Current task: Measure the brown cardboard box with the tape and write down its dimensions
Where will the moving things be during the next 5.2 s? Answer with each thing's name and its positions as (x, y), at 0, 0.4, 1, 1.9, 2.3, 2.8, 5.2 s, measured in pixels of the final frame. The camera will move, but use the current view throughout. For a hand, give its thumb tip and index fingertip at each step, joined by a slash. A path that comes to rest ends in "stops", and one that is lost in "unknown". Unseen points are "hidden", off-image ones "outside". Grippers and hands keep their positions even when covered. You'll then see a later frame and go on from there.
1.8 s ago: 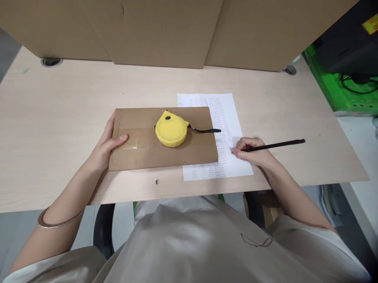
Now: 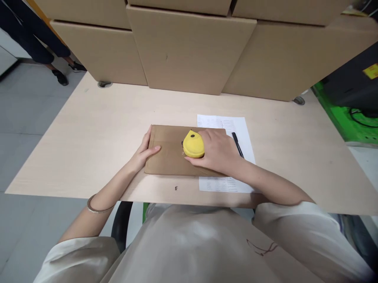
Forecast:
brown cardboard box: (185, 152) (190, 152) (182, 141) (188, 146) (190, 148) (187, 149) hidden
yellow tape measure: (193, 145) (238, 137) (220, 93) (188, 92) (220, 98) (215, 93) (224, 121)
left hand: (160, 145)/(157, 126) (153, 136)/(153, 131) (179, 196)/(148, 140) unknown
right hand: (185, 159)/(191, 140) (231, 136)/(231, 138) (235, 78)/(209, 89) (169, 76)/(184, 92) (215, 80)/(214, 98) (211, 71)/(206, 93) (225, 109)/(223, 121)

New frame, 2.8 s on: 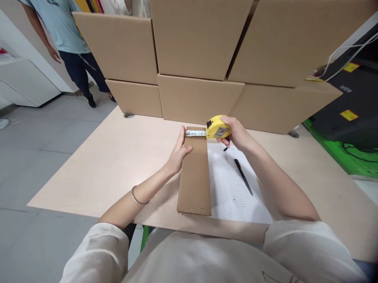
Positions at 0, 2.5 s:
yellow tape measure: (219, 127) (229, 149)
right hand: (216, 115)/(212, 128) (228, 139)/(226, 149)

